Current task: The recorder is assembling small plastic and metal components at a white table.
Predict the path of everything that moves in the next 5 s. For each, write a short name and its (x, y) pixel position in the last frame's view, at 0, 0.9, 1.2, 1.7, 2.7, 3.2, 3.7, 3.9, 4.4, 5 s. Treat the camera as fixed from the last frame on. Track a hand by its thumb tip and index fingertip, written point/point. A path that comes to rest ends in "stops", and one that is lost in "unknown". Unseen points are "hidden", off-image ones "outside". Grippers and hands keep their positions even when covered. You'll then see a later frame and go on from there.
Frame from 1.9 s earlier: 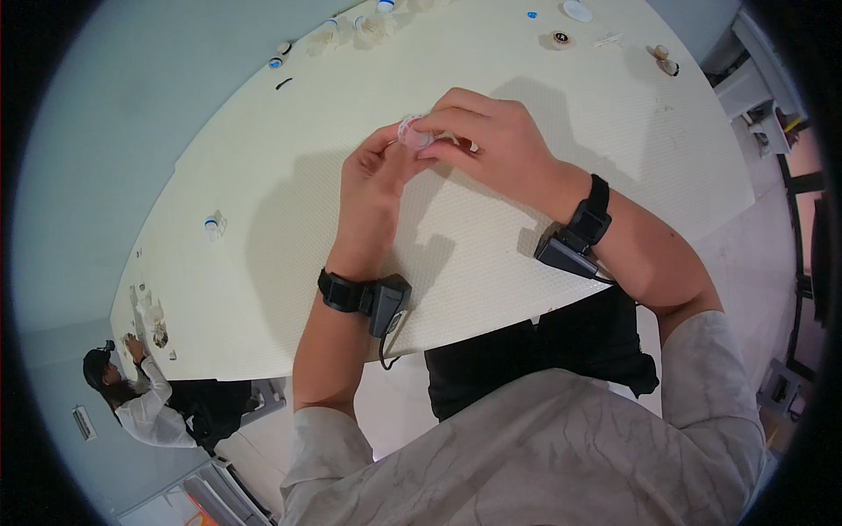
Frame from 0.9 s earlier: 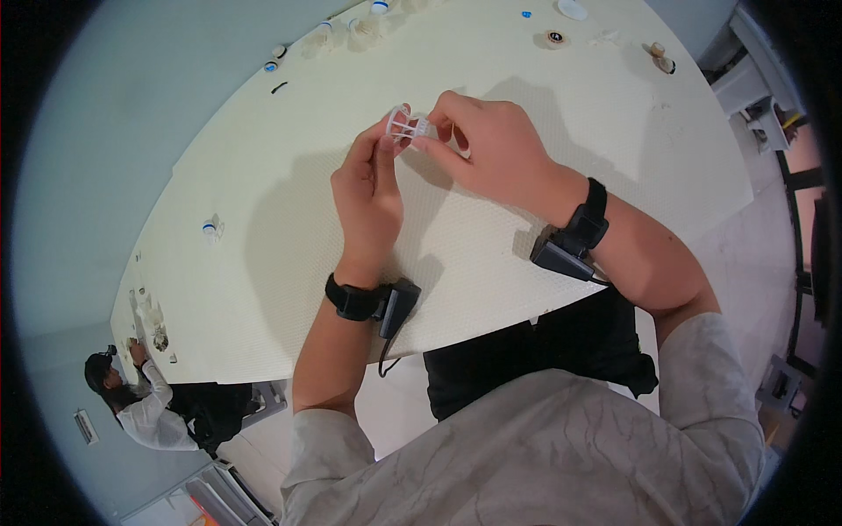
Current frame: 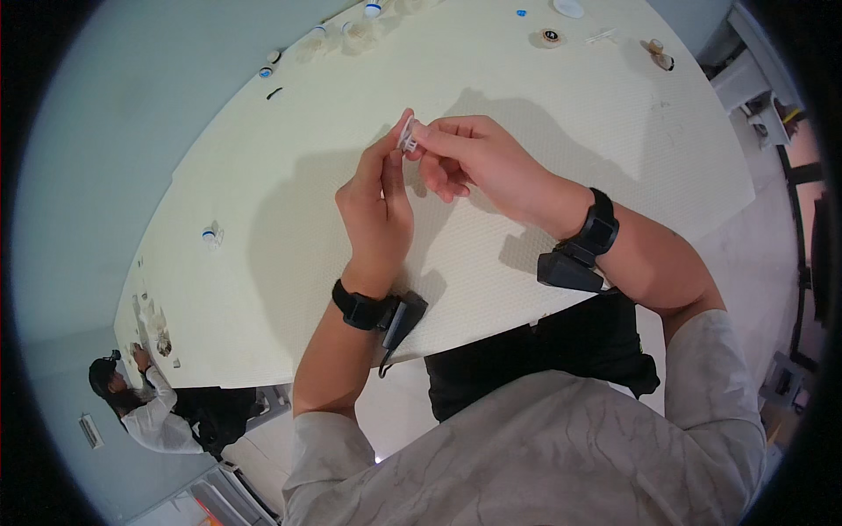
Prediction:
white plastic spoked ring cage: (409, 134) (389, 139) (387, 140) (395, 146) (408, 141) (405, 132) (403, 134) (407, 136) (410, 135) (396, 129)
left hand: (392, 148)/(401, 122) (390, 141)/(392, 129) (386, 138)/(396, 129) (391, 142)/(401, 135) (391, 142)/(413, 126) (395, 149)/(401, 136) (403, 153)/(392, 130) (410, 153)/(398, 129) (415, 152)/(404, 129) (387, 146)/(371, 112)
right hand: (417, 119)/(426, 162) (414, 132)/(427, 163) (416, 136)/(431, 163) (419, 153)/(414, 141) (424, 149)/(415, 132) (421, 144)/(420, 127) (421, 150)/(422, 131) (428, 147)/(425, 126) (426, 148)/(422, 125) (423, 138)/(416, 111)

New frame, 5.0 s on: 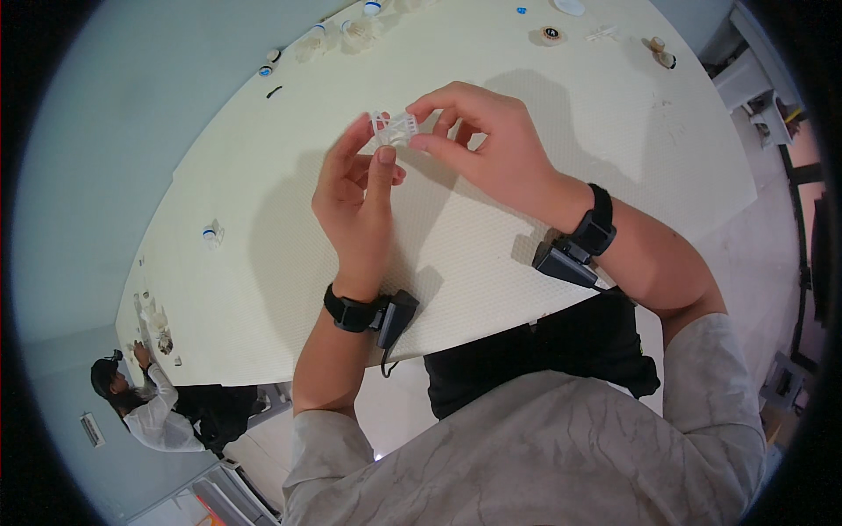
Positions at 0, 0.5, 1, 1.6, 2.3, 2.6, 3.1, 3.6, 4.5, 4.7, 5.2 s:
white plastic spoked ring cage: (395, 129) (396, 139) (401, 151) (402, 134) (398, 132) (393, 136) (397, 142) (403, 134) (396, 135) (396, 139) (390, 141)
left hand: (386, 146)/(369, 112) (380, 140)/(387, 117) (384, 141)/(411, 140) (390, 147)/(391, 122) (388, 155)/(386, 123) (388, 152)/(387, 132) (391, 148)/(395, 131) (396, 158)/(395, 113) (390, 149)/(405, 141) (390, 148)/(407, 144) (394, 149)/(396, 131)
right hand: (421, 138)/(414, 111) (429, 141)/(414, 125) (431, 153)/(408, 142) (425, 142)/(415, 122) (420, 140)/(414, 129) (419, 149)/(409, 142) (426, 147)/(415, 134) (419, 130)/(410, 140) (420, 148)/(407, 137) (425, 149)/(405, 142) (423, 149)/(413, 137)

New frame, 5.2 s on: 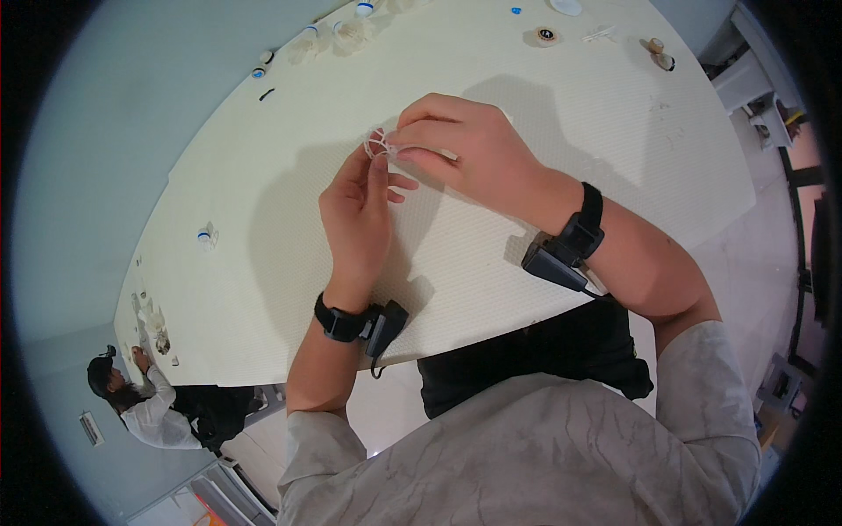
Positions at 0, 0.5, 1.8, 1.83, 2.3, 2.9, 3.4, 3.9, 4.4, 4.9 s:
white plastic spoked ring cage: (380, 145) (392, 144) (386, 144) (387, 144) (402, 143) (387, 143) (397, 151) (397, 153) (398, 167) (400, 160)
left hand: (385, 153)/(388, 134) (388, 156)/(397, 138) (378, 160)/(372, 148) (377, 160)/(373, 149) (384, 159)/(394, 136) (389, 158)/(372, 116) (404, 168)/(378, 130) (391, 160)/(372, 136) (383, 161)/(372, 162) (389, 159)/(379, 159)
right hand: (413, 153)/(403, 141) (414, 158)/(396, 149) (408, 142)/(394, 126) (407, 141)/(393, 127) (420, 132)/(398, 134) (417, 131)/(398, 121) (416, 152)/(394, 126) (419, 147)/(388, 127) (418, 160)/(387, 142) (422, 155)/(393, 135)

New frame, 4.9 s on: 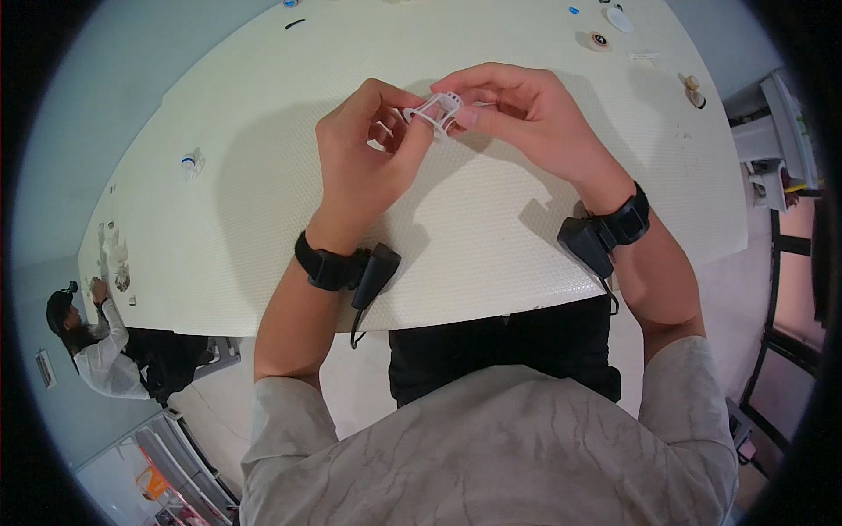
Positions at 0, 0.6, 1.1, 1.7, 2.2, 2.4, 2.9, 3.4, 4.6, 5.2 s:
white plastic spoked ring cage: (435, 113) (438, 106) (441, 105) (444, 110) (456, 105) (452, 112) (478, 89) (469, 101) (458, 120) (471, 121)
left hand: (423, 110)/(412, 108) (424, 100)/(422, 107) (436, 112)/(428, 125) (440, 115)/(437, 129) (440, 116)/(425, 138) (438, 115)/(421, 134) (439, 114)/(439, 77) (436, 121)/(433, 92) (428, 116)/(422, 97) (435, 118)/(437, 103)
right hand: (462, 113)/(436, 87) (465, 110)/(441, 83) (474, 113)/(452, 82) (474, 112)/(455, 82) (476, 105)/(458, 70) (473, 112)/(453, 79) (485, 106)/(466, 61) (484, 112)/(466, 67) (486, 108)/(468, 71) (491, 110)/(477, 91)

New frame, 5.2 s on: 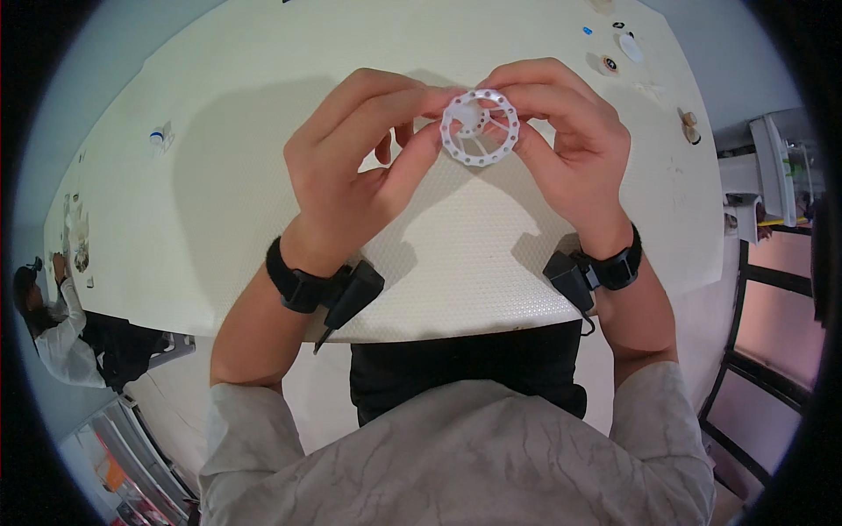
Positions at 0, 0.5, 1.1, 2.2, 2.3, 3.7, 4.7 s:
white plastic spoked ring cage: (478, 126) (479, 135) (480, 129) (481, 128) (483, 128) (473, 123) (451, 106)
left hand: (438, 118)/(447, 102) (438, 126)/(446, 109) (440, 127)/(446, 102) (448, 149)/(436, 148) (452, 151)/(440, 148) (453, 124)/(450, 97) (446, 93)/(454, 77)
right hand: (499, 118)/(490, 96) (497, 123)/(487, 105) (498, 125)/(488, 107) (503, 138)/(513, 124) (503, 140)/(513, 126) (499, 128)/(496, 110) (471, 118)/(463, 82)

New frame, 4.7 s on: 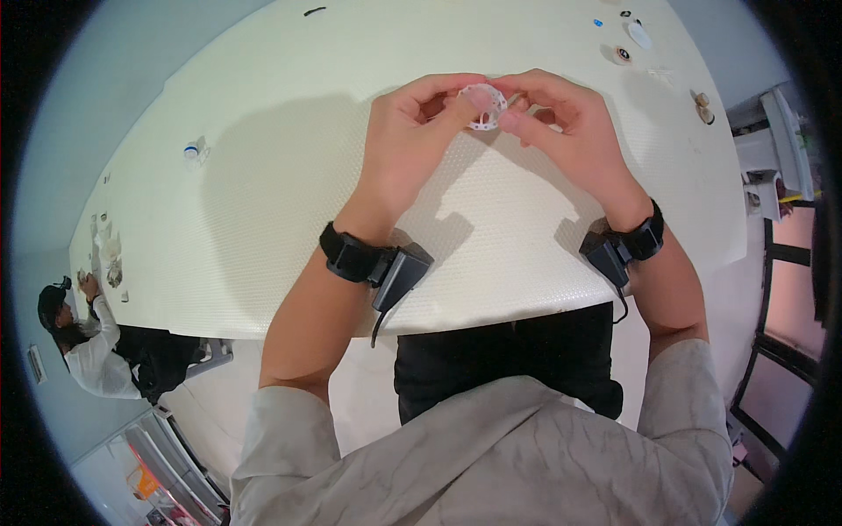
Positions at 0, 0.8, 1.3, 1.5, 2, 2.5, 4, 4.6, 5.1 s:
left hand: (477, 94)/(482, 78) (489, 114)/(491, 81) (480, 96)/(492, 87) (464, 81)/(489, 88) (461, 78)/(476, 83) (469, 92)/(476, 76) (467, 93)/(476, 72) (474, 111)/(479, 74) (479, 112)/(488, 83)
right hand: (503, 116)/(491, 83) (516, 90)/(503, 95) (513, 90)/(502, 97) (508, 97)/(496, 87) (488, 126)/(483, 79) (508, 97)/(490, 82) (511, 97)/(492, 49) (503, 115)/(492, 68) (494, 119)/(485, 77)

